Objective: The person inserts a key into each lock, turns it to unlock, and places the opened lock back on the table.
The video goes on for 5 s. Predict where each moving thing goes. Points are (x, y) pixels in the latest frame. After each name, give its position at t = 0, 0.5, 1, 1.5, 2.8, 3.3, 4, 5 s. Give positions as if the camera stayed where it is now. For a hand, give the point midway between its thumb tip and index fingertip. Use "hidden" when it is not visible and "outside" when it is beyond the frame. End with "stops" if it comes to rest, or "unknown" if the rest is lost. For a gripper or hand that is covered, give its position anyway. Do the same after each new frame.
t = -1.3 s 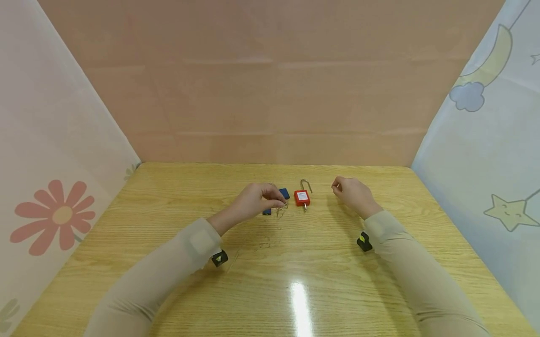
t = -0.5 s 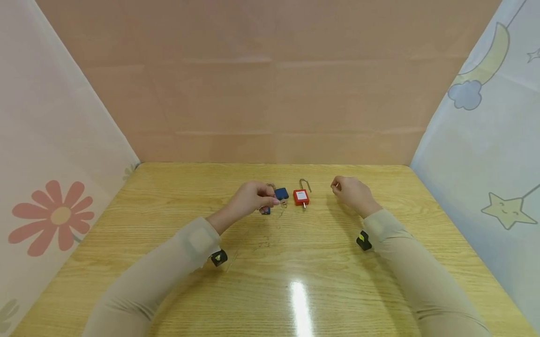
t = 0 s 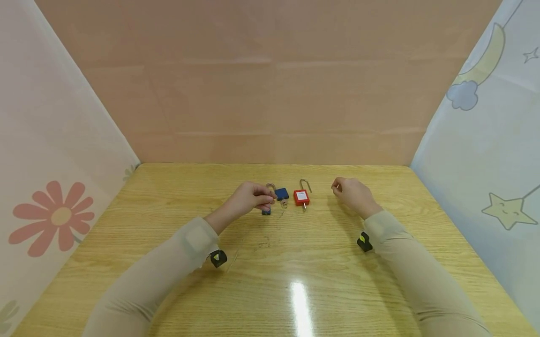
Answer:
small silver keys on a ring: (273, 200) (271, 195) (273, 193) (271, 191) (260, 184) (255, 190) (249, 185) (248, 184)
left hand: (277, 200) (276, 196) (280, 193) (278, 193) (266, 181) (261, 182) (256, 183) (253, 185)

